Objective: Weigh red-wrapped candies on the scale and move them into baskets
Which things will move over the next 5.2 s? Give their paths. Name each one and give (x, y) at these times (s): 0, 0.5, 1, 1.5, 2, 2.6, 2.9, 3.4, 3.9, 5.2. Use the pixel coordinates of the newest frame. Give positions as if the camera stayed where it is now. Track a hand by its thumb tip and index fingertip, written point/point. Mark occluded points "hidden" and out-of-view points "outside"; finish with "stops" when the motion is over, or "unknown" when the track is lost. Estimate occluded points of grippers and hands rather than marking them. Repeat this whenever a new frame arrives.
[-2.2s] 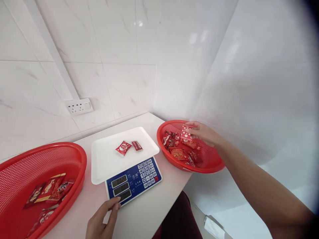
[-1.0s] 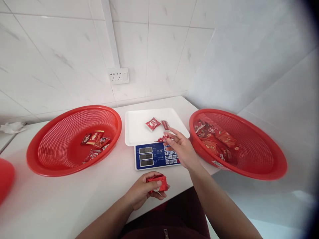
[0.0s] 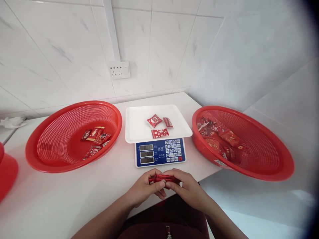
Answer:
small red candy with white circle: (162, 179) (164, 182) (164, 181) (163, 181) (164, 181) (164, 179) (165, 176) (164, 180) (233, 144) (256, 151)
square red packet with gold print: hidden hidden (214, 139) (173, 123) stops
left hand: (166, 182)/(164, 181) (165, 179)/(164, 185) (167, 178)/(166, 182) (165, 179)/(165, 181) (167, 181)/(162, 184) (164, 180)/(160, 176) (161, 180)/(159, 171) (163, 177)/(161, 167) (145, 163)/(146, 153) unknown
right hand: (165, 183)/(160, 178) (204, 154)/(199, 150) (223, 141)/(215, 134) (193, 119)/(192, 109) (167, 186)/(168, 189) (166, 181)/(171, 188) (167, 176)/(171, 183) (163, 187)/(156, 169) (235, 149)/(228, 149) (260, 155)/(247, 144)

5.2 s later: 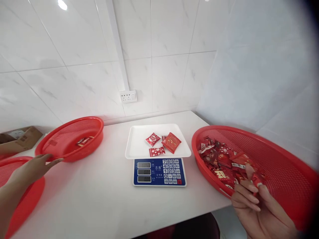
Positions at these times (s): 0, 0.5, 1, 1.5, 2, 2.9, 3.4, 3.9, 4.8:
red candy packet with round logo and white ends: (153, 139) (153, 139) (153, 139) (155, 139) (97, 156) (68, 178) stops
small dark red candy with white lettering: (164, 139) (164, 139) (164, 139) (164, 139) (164, 139) (164, 139) (164, 139) (164, 139) (118, 142)
red polka-dot candy packet: (157, 151) (157, 151) (157, 151) (157, 151) (157, 151) (101, 161) (95, 168) (89, 176) (89, 176)
small red candy with white circle: (256, 181) (247, 189) (177, 194) (170, 195) stops
square red packet with gold print: (171, 142) (171, 142) (171, 142) (171, 142) (171, 142) (171, 142) (172, 141) (101, 155) hidden
red plastic basket: (15, 193) (15, 193) (50, 176) (72, 166) stops
right hand: (258, 186)/(248, 171) (240, 186)/(237, 178) (172, 196)/(169, 187) (166, 198)/(162, 190) (165, 198)/(162, 190) (166, 198)/(163, 190) stops

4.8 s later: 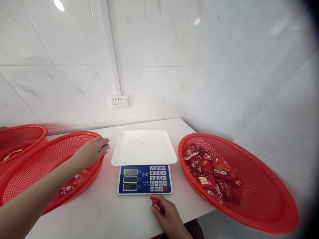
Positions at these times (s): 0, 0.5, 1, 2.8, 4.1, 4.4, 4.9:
small dark red candy with white lettering: (105, 147) (75, 162) stops
small red candy with white circle: (157, 202) (157, 202) (153, 159) (142, 149) stops
small bright red candy with pale lettering: hidden hidden hidden hidden hidden (147, 148) (155, 149)
dark red candy packet with flower print: hidden hidden hidden hidden (115, 183) (112, 183) (120, 200)
left hand: (109, 149)/(111, 145) (93, 164)/(98, 153) (111, 177)/(112, 168) (117, 179)/(117, 169) (117, 179)/(122, 167) (112, 178)/(119, 173) (123, 197)/(127, 189)
right hand: (153, 206)/(150, 197) (152, 205)/(150, 195) (149, 164)/(151, 154) (198, 162)/(199, 157) (115, 196)/(111, 166) (138, 151)/(137, 137) (122, 192)/(125, 191)

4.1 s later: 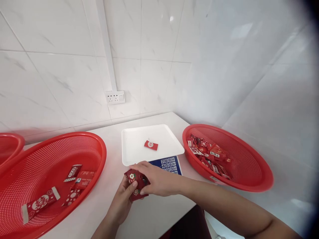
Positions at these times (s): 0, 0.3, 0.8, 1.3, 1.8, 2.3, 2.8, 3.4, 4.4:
small bright red candy with pale lettering: hidden (156, 143) (163, 143) stops
dark red candy packet with flower print: (136, 184) (132, 184) (147, 199) (142, 140) stops
red candy with white label: hidden hidden (137, 186) (134, 182) (152, 171) (153, 153) stops
left hand: (136, 179)/(135, 167) (132, 180)/(135, 172) (148, 196)/(146, 187) (143, 185)/(142, 179) (148, 193)/(149, 199) (152, 218)/(153, 223) (153, 224)/(157, 216) (154, 218)/(157, 205) (155, 210)/(159, 185)
right hand: (141, 197)/(128, 168) (152, 147)/(147, 133) (146, 190)/(148, 189) (153, 161)/(151, 150) (156, 166)/(156, 171) (188, 155)/(184, 150) (214, 164)/(209, 162) (201, 164)/(193, 148) (165, 188)/(158, 182)

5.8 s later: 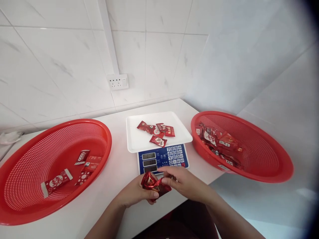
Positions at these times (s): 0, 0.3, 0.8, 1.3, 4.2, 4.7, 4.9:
bunch of shiny red foil candies: (155, 184) (159, 192) (158, 189) (159, 187) (168, 185) stops
left hand: (160, 196)/(157, 187) (165, 205)/(160, 196) (163, 192)/(162, 192) (164, 190)/(165, 178) unknown
right hand: (163, 179)/(156, 173) (163, 206)/(164, 208) (165, 198)/(161, 205) (161, 195)/(152, 186) (172, 190)/(161, 183) stops

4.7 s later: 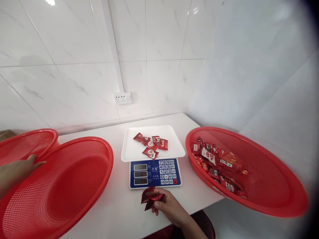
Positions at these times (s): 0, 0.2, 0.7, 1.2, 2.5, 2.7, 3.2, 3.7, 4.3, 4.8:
red plastic basket: (26, 146) (26, 146) (16, 158) (15, 162) outside stops
dark red candy packet with flower print: (142, 139) (142, 139) (142, 139) (142, 139) (109, 141) (89, 167) stops
red candy with white label: (151, 153) (151, 153) (151, 153) (151, 153) (151, 153) (151, 153) (150, 154) (150, 152) (140, 146) hidden

